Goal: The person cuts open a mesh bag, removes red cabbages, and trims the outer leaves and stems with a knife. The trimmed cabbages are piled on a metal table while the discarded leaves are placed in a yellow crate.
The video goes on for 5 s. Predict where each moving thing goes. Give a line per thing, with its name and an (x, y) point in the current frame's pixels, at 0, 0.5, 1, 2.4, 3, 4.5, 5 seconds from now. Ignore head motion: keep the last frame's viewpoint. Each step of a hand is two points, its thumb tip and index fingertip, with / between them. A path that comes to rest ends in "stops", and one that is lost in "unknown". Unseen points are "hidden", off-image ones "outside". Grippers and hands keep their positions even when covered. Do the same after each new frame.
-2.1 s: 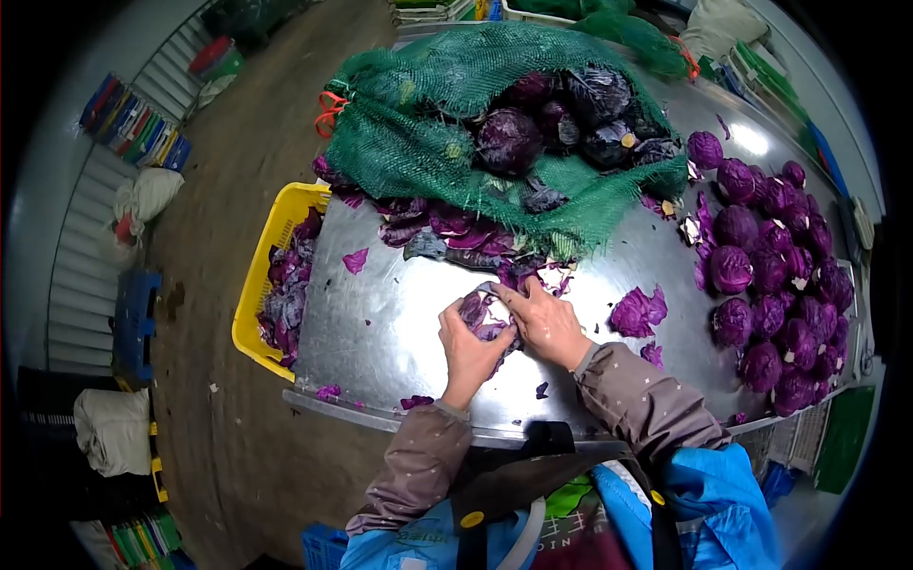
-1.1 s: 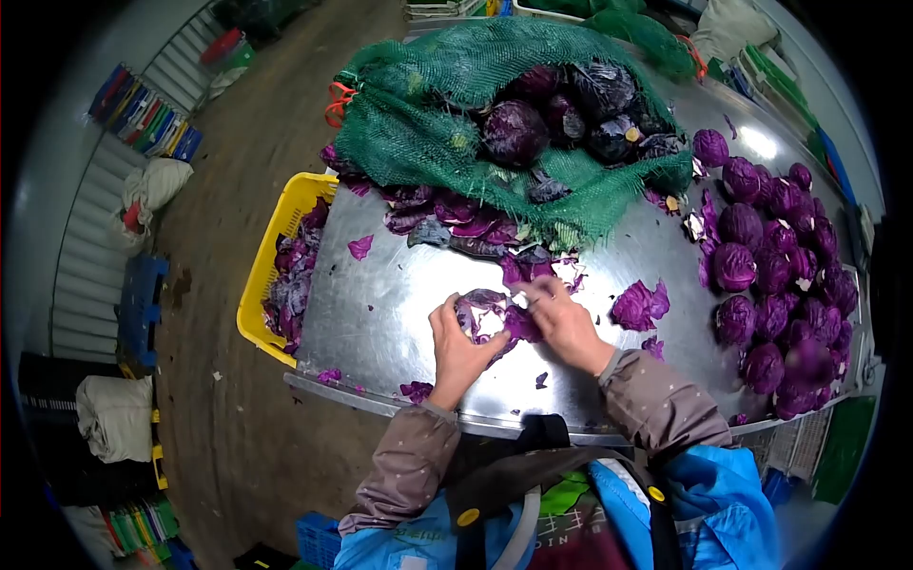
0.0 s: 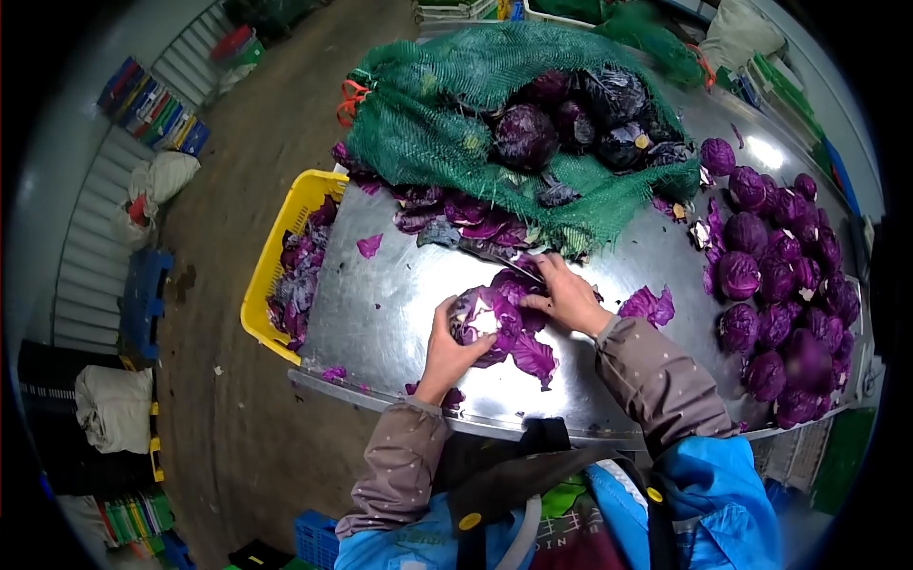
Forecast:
curved knife with wooden handle: (519, 269) (490, 254) (528, 279) hidden (475, 285) (446, 307) (469, 412)
small red cabbage: (482, 322) (491, 317) (482, 316) (471, 326) (471, 338) (415, 339) (454, 320)
left hand: (490, 336)/(455, 295) (504, 339)/(469, 287) (506, 331)/(457, 289) (488, 340)/(443, 308) (487, 355)/(446, 317) (452, 358)/(445, 322) (401, 316)/(431, 299)
right hand: (526, 296)/(527, 266) (506, 274)/(500, 253) (539, 308)/(527, 279) (541, 298)/(544, 264) (483, 307)/(486, 276) (453, 367)/(443, 291) (489, 408)/(475, 391)

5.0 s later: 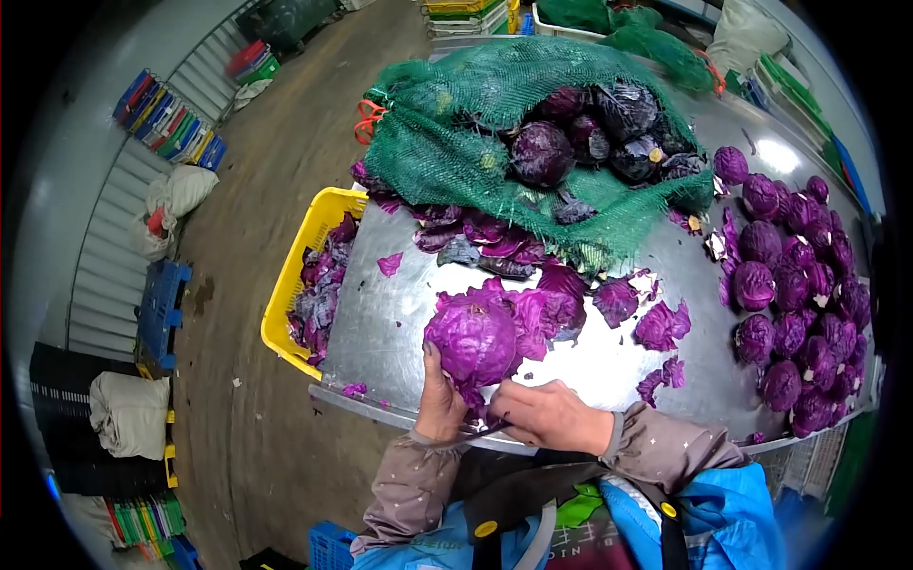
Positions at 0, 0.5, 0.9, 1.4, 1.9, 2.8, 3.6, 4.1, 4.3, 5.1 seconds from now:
curved knife with wooden handle: (488, 429) (506, 329) (532, 317) (522, 271) (516, 312) (499, 315) (522, 303) (538, 288) (576, 280) (574, 163)
small red cabbage: (474, 339) (492, 354) (503, 332) (507, 330) (481, 364) (481, 377) (490, 354) (317, 291) stops
left hand: (422, 335)/(451, 318) (486, 385)/(480, 375) (520, 345)/(478, 297) (521, 342)/(476, 301) (487, 368)/(450, 342) (485, 397)/(447, 343) (423, 363)/(475, 338) (333, 304)/(282, 293) (471, 327)/(461, 297) (524, 146)/(525, 166)
right hand: (507, 424)/(495, 409) (504, 371)/(507, 316) (545, 341)/(534, 307) (525, 292)/(523, 263) (517, 322)/(519, 308) (500, 340)/(497, 316) (501, 372)/(500, 314) (534, 339)/(536, 298) (569, 298)/(579, 269) (569, 148)/(559, 162)

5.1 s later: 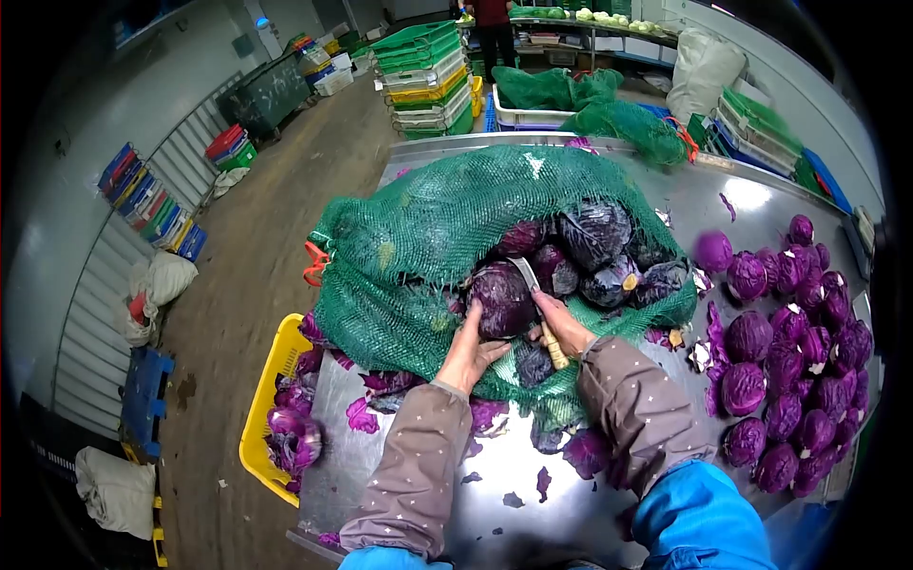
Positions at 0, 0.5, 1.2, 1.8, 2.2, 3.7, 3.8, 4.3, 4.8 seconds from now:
curved knife with wooden handle: (538, 302) (560, 328) (496, 487) (494, 478) (489, 472) hidden hidden (414, 498) (441, 442)
large round red cabbage: (501, 299) (507, 316) (442, 513) (456, 499) (427, 527) (418, 529) (418, 524) (421, 518) (429, 530)
left hand: (478, 300)/(484, 310) (485, 336)/(490, 329) (459, 530)/(408, 479) (476, 505)/(424, 470) (439, 552)/(385, 509) (444, 549)/(389, 507) (446, 540)/(384, 502) (453, 529)/(397, 500) (462, 545)/(403, 526)
right hand: (531, 289)/(522, 299) (531, 350)/(541, 322) (521, 516)/(511, 493) (515, 487)/(507, 479) (499, 487)/(507, 474) (499, 460)/(490, 435) (483, 500)/(460, 482) (457, 509)/(420, 497) (456, 453)/(449, 432)

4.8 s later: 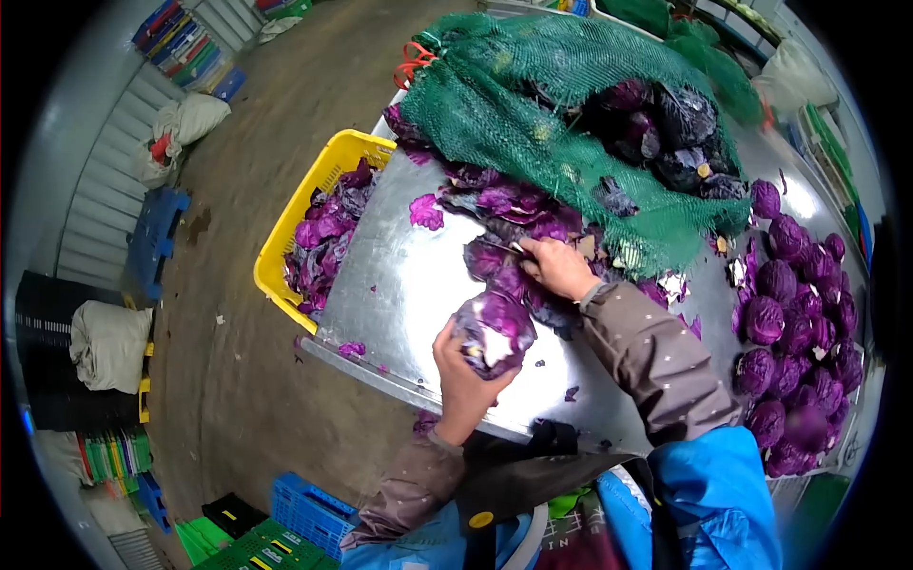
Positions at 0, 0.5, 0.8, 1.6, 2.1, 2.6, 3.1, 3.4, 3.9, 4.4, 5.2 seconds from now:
curved knife with wooden handle: (511, 251) (514, 274) (523, 282) (497, 288) (523, 269) (517, 277) (513, 306) (516, 300) (461, 291) (481, 279) (511, 277)
large round red cabbage: (492, 335) (491, 330) (470, 328) (483, 322) (474, 328) (493, 310) (468, 319) (477, 319) (474, 315) (474, 315) (487, 331)
left hand: (515, 367)/(462, 328) (512, 364)/(458, 323) (475, 365)/(422, 315) (500, 334)/(449, 293) (480, 344)/(437, 293) (515, 334)/(454, 284) (484, 335)/(426, 293) (497, 344)/(440, 293) (491, 333)/(439, 291) (496, 338)/(436, 298) (506, 360)/(446, 313)
right hand: (524, 266)/(521, 243) (522, 307)/(523, 288) (521, 318)/(516, 302) (518, 311)/(495, 283) (515, 310)/(528, 274) (526, 308)/(532, 291) (522, 332)/(517, 307) (532, 322)/(514, 291) (509, 302)/(466, 284) (487, 291)/(490, 274) (504, 312)/(515, 301)

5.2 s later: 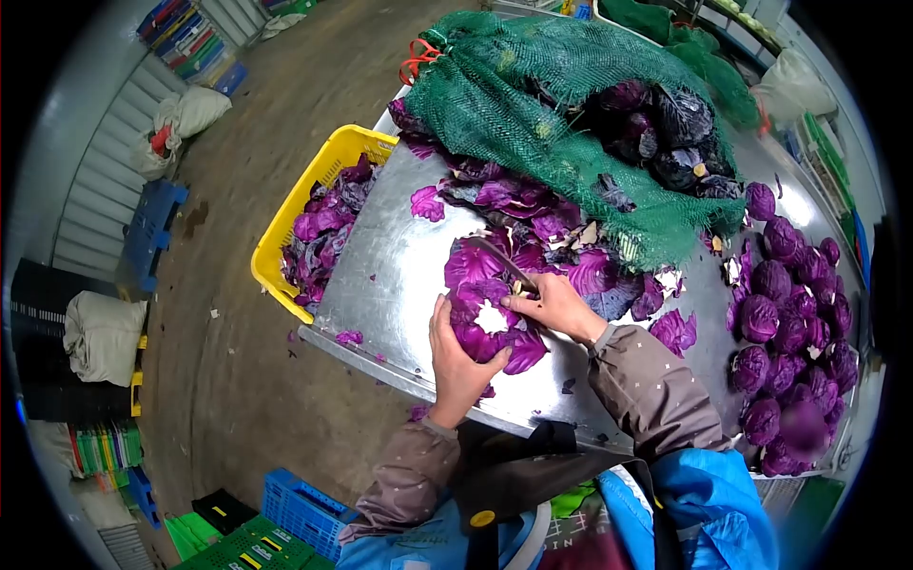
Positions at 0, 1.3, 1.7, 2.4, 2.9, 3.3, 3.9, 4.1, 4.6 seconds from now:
curved knife with wooden handle: (511, 266) (464, 345) (506, 270) (479, 308) (584, 217) (497, 277) (610, 269) (661, 304) (680, 344)
large round red cabbage: (486, 319) (455, 299) (454, 304) (458, 301) (462, 325) (469, 342) (504, 335) (515, 325) (602, 335)
left hand: (505, 348)/(446, 300) (437, 300)/(416, 283) (422, 303)/(428, 284) (424, 310)/(430, 283) (416, 334)/(423, 302) (398, 339)/(441, 306) (456, 317)/(484, 290) (490, 326)/(527, 299) (637, 374)/(616, 321)
right hand: (503, 300)/(514, 291) (501, 342)/(479, 315) (508, 328)/(505, 252) (491, 346)/(516, 299) (570, 257)/(571, 248) (504, 313)/(514, 276) (606, 301)/(612, 302) (654, 316)/(660, 318) (655, 367)/(677, 321)

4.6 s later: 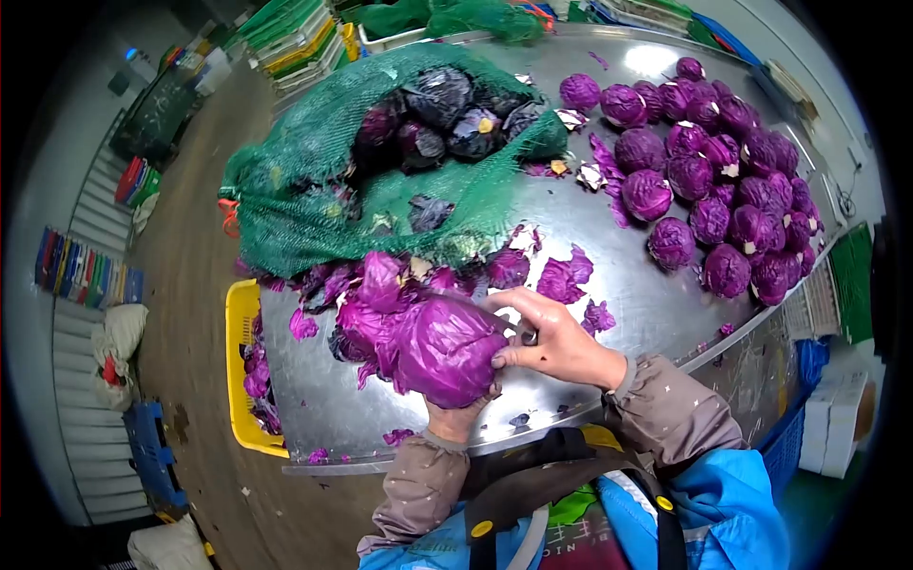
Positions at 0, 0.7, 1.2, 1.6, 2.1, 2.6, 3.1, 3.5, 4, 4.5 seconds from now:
curved knife with wooden handle: (506, 322) (676, 292) (727, 289) (605, 272) (476, 110) (462, 69) (471, 213) (435, 327) (456, 319) (414, 288)
large round red cabbage: (452, 352) (629, 298) (704, 204) (684, 206) stops
dark grey-leafed red cabbage: (438, 95) (438, 95) (438, 95) (438, 95) (438, 95) (440, 98) (400, 252) (407, 348) (420, 335) (382, 388)
pile of loose purple cabbage leaves: (378, 306) (378, 306) (378, 306) (377, 316) (281, 314) (289, 319) (296, 323) stops
left hand: (499, 366)/(466, 328) (618, 267)/(640, 267) (679, 199)/(676, 209) (474, 295)/(469, 269) (284, 257)/(282, 240) (419, 82)/(438, 92) (341, 255)/(364, 240) (422, 361)/(372, 330) (446, 347)/(390, 324) (394, 416)/(340, 386)
right hand: (495, 358)/(484, 307) (676, 313)/(680, 291) (708, 310)/(710, 309) (591, 305)/(593, 299) (472, 137)/(474, 132) (451, 78)/(464, 84) (471, 252)/(468, 243) (468, 350)/(460, 334) (478, 330)/(468, 320) (432, 314)/(429, 298)

